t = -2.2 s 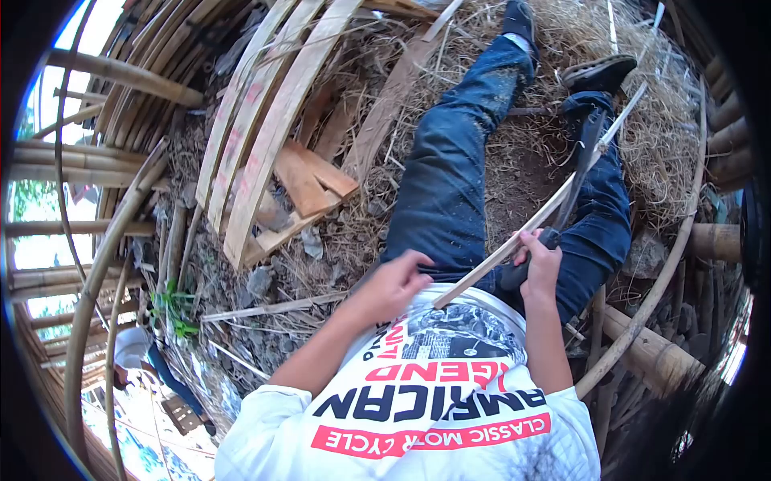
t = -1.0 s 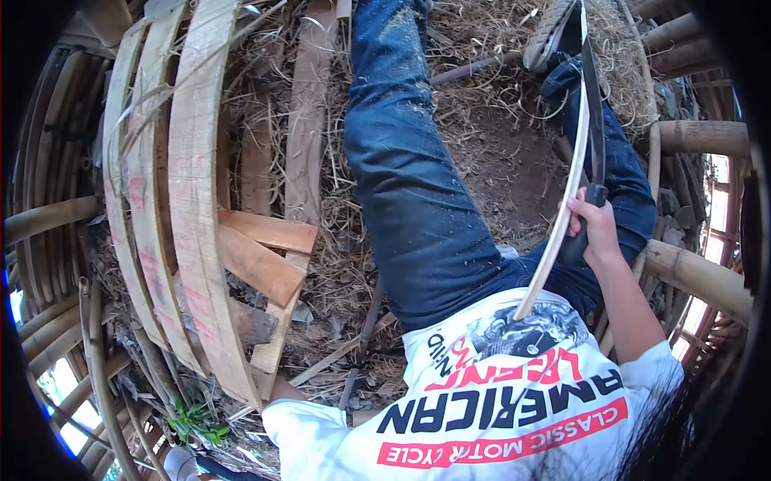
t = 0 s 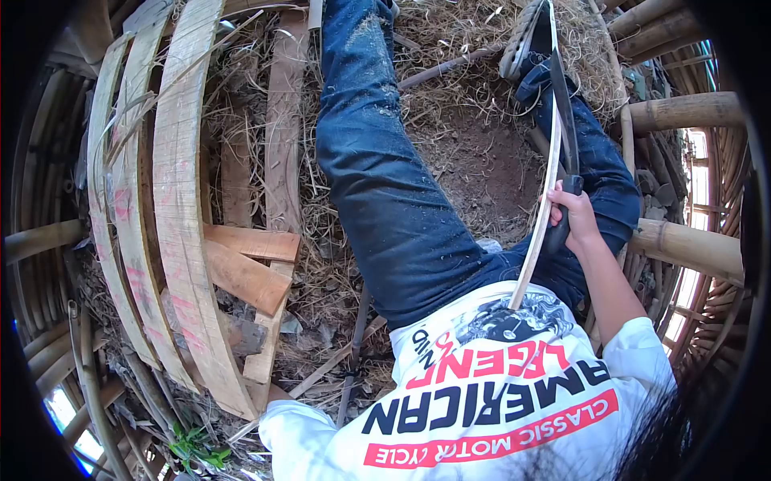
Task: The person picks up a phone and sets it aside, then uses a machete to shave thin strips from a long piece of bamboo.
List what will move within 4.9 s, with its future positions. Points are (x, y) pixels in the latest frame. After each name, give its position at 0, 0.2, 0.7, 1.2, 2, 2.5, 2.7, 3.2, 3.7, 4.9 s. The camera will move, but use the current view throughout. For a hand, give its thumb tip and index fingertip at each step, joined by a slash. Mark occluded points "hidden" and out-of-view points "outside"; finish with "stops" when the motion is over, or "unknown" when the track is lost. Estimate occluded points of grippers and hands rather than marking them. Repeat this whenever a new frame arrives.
black smartphone: hidden hidden hidden hidden (137, 366) (169, 336) (175, 334) (181, 342) (183, 349) (183, 349)
machete with black handle: (567, 135) (571, 136) (563, 132) (568, 138) (576, 120) (575, 112) (575, 111) (567, 124) (564, 126) (511, 124)
long pale bamboo strip: (552, 159) (554, 158) (548, 152) (551, 160) (550, 151) (551, 141) (551, 139) (548, 140) (551, 125) (558, 119)
left hand: (244, 342)/(238, 344) (243, 341)/(238, 342) (245, 342)/(239, 344) (232, 352)/(224, 354) (156, 420)/(137, 428) (201, 365)/(178, 348) (210, 360)/(180, 342) (226, 364)/(193, 355) (525, 253)/(504, 242) (522, 257)/(505, 272)
right hand: (549, 188)/(557, 191) (551, 188)/(557, 189) (547, 182)/(547, 187) (548, 184)/(553, 187) (531, 192)/(544, 195) (528, 192)/(540, 194) (527, 192)/(539, 192) (523, 190)/(534, 192) (521, 188)/(531, 188) (575, 182)/(573, 172)

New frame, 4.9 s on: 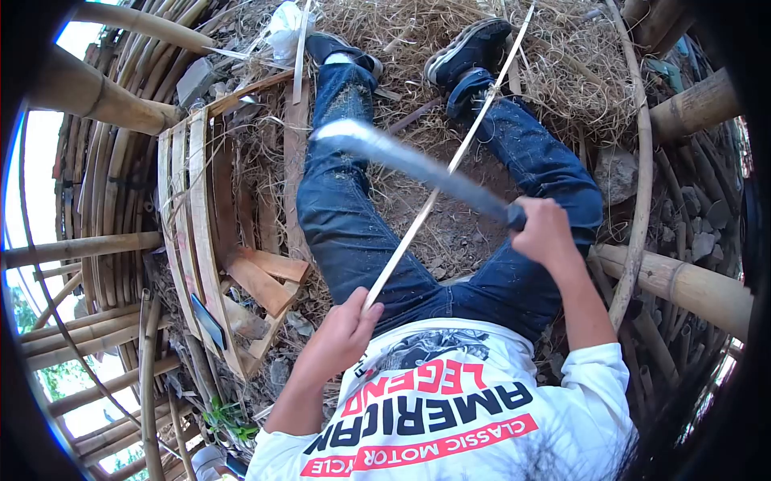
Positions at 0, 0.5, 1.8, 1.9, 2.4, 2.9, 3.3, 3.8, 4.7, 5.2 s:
machete with black handle: (431, 174) (393, 195) (460, 140) (483, 119) (411, 154) (489, 90) (416, 130) (439, 116) (492, 75) (478, 82)
long pale bamboo strip: (453, 166) (453, 171) (478, 135) (481, 126) (480, 133) (506, 117) (474, 91) (483, 110) (477, 113) (477, 118)
left hand: (379, 302)/(366, 311) (399, 320)/(372, 319) (408, 320)/(380, 294) (412, 311)/(384, 286) (392, 293)/(378, 291) (413, 286)/(385, 282) (378, 241)/(381, 253) (427, 262)/(411, 262) (421, 298)/(398, 282) (416, 302)/(400, 285)
right hand: (517, 224)/(517, 212) (476, 263)/(481, 252) (517, 206)/(526, 202) (529, 189)/(535, 186) (492, 220)/(498, 210) (529, 164)/(536, 161) (492, 187)/(498, 179) (486, 201)/(496, 198) (541, 140)/(547, 140) (531, 142)/(539, 139)

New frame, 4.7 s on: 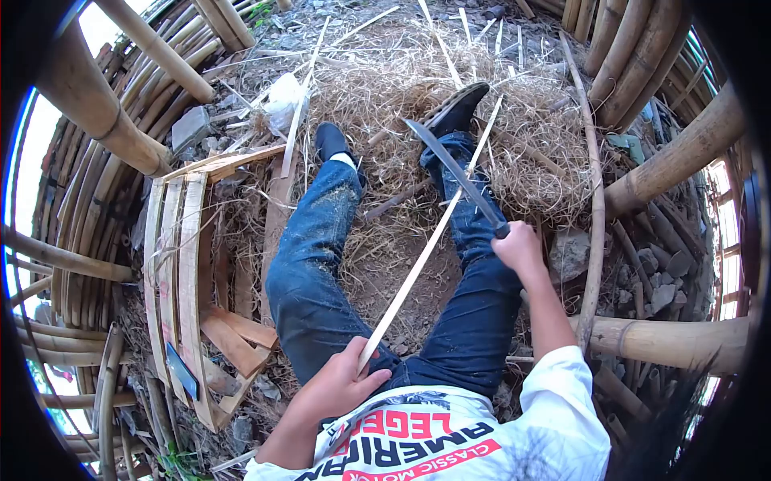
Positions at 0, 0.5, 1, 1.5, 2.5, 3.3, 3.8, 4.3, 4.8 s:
machete with black handle: (460, 178) (447, 185) (499, 192) (501, 203) (346, 272) (375, 273) (444, 211) (458, 213) (440, 234)
long pale bamboo strip: (443, 222) (443, 226) (444, 223) (448, 207) (444, 222) (444, 230) (437, 233) (445, 237) (437, 263)
left hand: (390, 370)/(370, 357) (386, 373)/(372, 360) (386, 373)/(374, 359) (353, 348)/(369, 343) (401, 355)/(398, 332) (413, 374)/(404, 347) (396, 386)/(388, 358) (417, 380)/(400, 354) (412, 386)/(397, 360)
right hand: (497, 236)/(503, 235) (489, 239)/(496, 234) (519, 242)/(524, 244) (506, 257)/(510, 261) (408, 339)/(434, 326) (440, 317)/(464, 315) (483, 258)/(501, 267) (463, 281)/(483, 285) (455, 308)/(470, 309)

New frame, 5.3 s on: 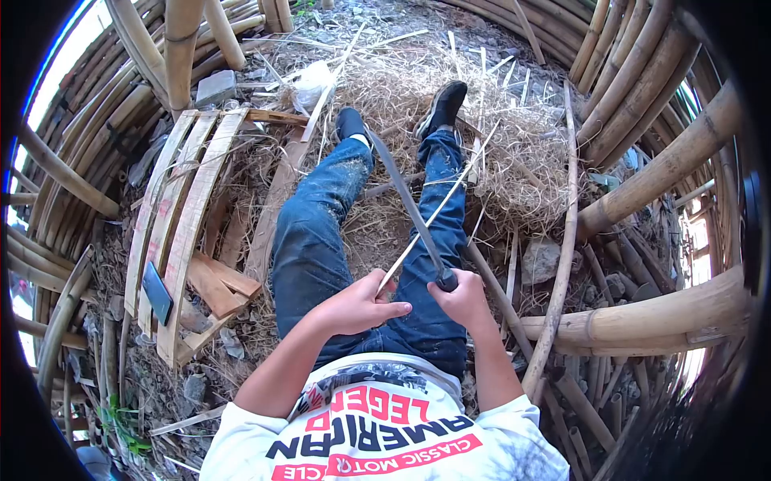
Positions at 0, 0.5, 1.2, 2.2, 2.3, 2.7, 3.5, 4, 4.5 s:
machete with black handle: (412, 209) (412, 210) (424, 213) (422, 193) (409, 189) (390, 185) (397, 201) (383, 207) (431, 190)
long pale bamboo strip: (442, 206) (440, 207) (449, 220) (437, 185) (432, 179) (416, 171) (438, 182) (439, 185) (448, 183)
left hand: (411, 305)/(394, 289) (408, 312)/(389, 289) (421, 321)/(397, 292) (403, 275)/(397, 250) (389, 272)/(383, 245) (368, 267)/(364, 236) (395, 276)/(388, 256) (392, 275)/(385, 260) (408, 284)/(402, 267)
right hand: (431, 283)/(442, 283) (431, 286)/(443, 288) (435, 291)/(447, 295) (440, 269)/(451, 268) (436, 263)/(447, 262) (420, 251)/(431, 253) (444, 242)/(456, 238) (437, 250)/(448, 247) (461, 242)/(466, 240)

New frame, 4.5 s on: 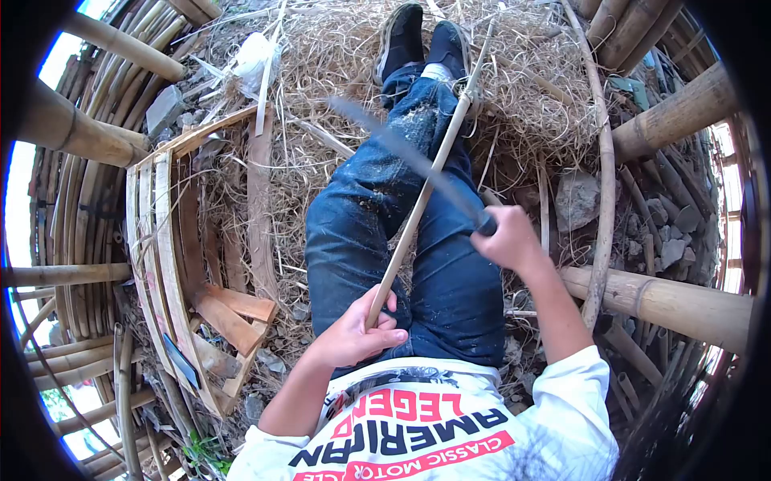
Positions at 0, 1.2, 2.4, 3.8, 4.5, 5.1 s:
machete with black handle: (419, 165) (379, 219) (456, 100) (403, 153) (464, 97) (410, 196)
long pale bamboo strip: (437, 166) (443, 164) (446, 158) (452, 143) (458, 138) (446, 142)
left hand: (406, 333)/(397, 305) (393, 328)/(388, 302) (403, 337)/(393, 305) (407, 293)/(399, 291) (393, 302)/(389, 306) (369, 288)/(359, 283)
right hand: (475, 230)/(482, 224) (479, 233)/(485, 219) (507, 153)/(512, 153) (467, 210)/(480, 203) (503, 158)/(514, 158) (449, 237)/(461, 214)

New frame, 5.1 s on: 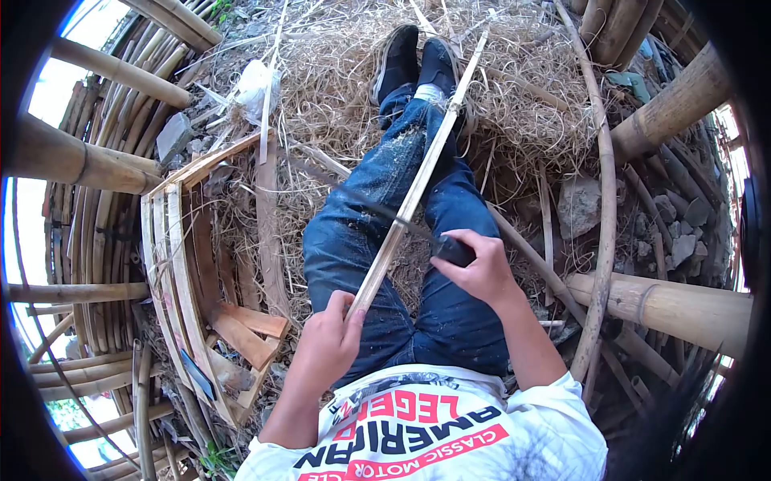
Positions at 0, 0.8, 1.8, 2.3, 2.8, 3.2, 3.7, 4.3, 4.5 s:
machete with black handle: (398, 220) (429, 179) (431, 202) (419, 199) (428, 190) (439, 188) (425, 194) (402, 218) (416, 208)
long pale bamboo strip: (428, 166) (415, 177) (390, 190) (384, 192) (388, 187) (383, 195) (383, 194) (378, 203) (378, 203)
left hand: (360, 308)/(352, 303) (342, 308)/(350, 323) (313, 309)/(317, 314) (304, 313)/(314, 303) (310, 310)/(317, 298) (309, 308)/(316, 294) (307, 302)/(316, 289) stops
right hand: (437, 257)/(447, 234) (458, 226)/(454, 242) (455, 234)/(443, 253) (444, 238)/(437, 259) (451, 227)/(442, 250) (462, 224)/(451, 243) (452, 237)/(444, 255) (442, 263)/(436, 281) (441, 257)/(434, 276)

